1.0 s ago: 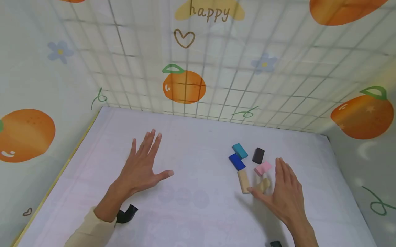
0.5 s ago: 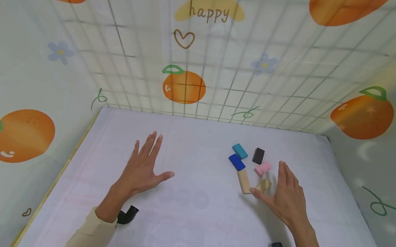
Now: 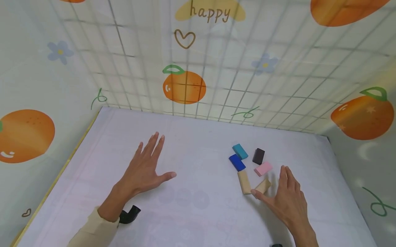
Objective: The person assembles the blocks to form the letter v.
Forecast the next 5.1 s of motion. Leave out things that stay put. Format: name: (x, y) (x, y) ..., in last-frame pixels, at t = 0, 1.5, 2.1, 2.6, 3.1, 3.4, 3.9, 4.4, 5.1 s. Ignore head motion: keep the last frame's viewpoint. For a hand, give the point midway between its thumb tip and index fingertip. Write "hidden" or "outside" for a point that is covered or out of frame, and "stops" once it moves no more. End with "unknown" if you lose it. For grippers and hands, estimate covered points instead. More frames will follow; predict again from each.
right hand: (277, 177) (276, 181) (276, 183) stops

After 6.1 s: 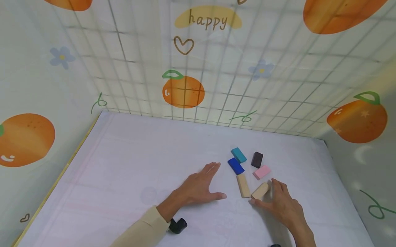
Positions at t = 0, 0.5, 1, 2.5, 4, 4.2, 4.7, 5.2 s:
left hand: (234, 176) (237, 178) (240, 180) (252, 181) (256, 183) stops

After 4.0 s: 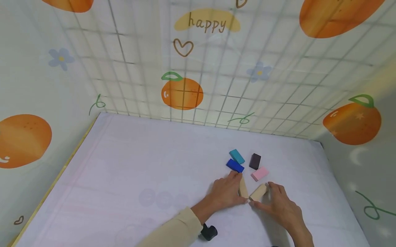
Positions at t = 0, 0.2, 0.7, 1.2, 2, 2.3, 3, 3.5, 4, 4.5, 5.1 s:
plain wooden block: (243, 187) (243, 187) (244, 187) (244, 187) (244, 186) (242, 186) (226, 184) (217, 186) (208, 191) (200, 196) (192, 199)
left hand: (254, 184) (254, 184) (254, 184) (254, 184) (253, 184) (252, 182) (238, 181) (230, 182) (221, 188) (214, 192) (207, 196)

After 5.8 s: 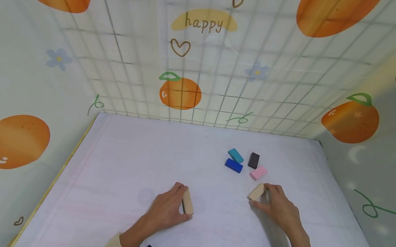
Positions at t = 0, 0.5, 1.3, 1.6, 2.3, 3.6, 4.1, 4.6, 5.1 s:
plain wooden block: (187, 202) (187, 204) (188, 204) (188, 204) (188, 204) (190, 205) (192, 207) stops
plain wooden block: (257, 192) (256, 192) (257, 192) (257, 193) (246, 195) (214, 208) (210, 209) stops
left hand: (203, 199) (202, 201) (203, 200) (203, 200) (203, 201) (205, 202) (207, 203) stops
right hand: (267, 191) (267, 191) (267, 190) (267, 190) (257, 194) (227, 206) (223, 208) stops

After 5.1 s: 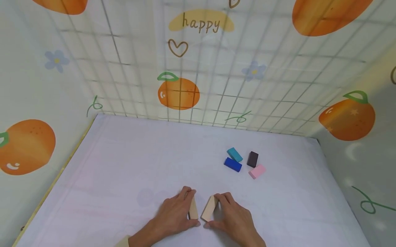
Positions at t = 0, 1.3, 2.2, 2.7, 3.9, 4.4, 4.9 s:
right hand: (222, 207) (221, 209) (221, 209) (221, 209) (221, 211) (222, 211) (230, 204)

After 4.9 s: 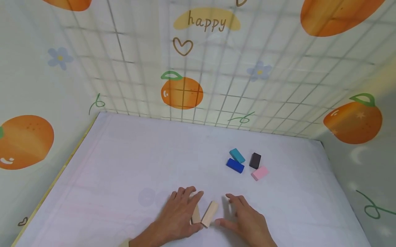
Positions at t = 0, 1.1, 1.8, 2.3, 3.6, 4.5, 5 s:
left hand: (215, 205) (222, 213) stops
right hand: (232, 205) (245, 199) (248, 196) (251, 192) (262, 181) (272, 174) (273, 170)

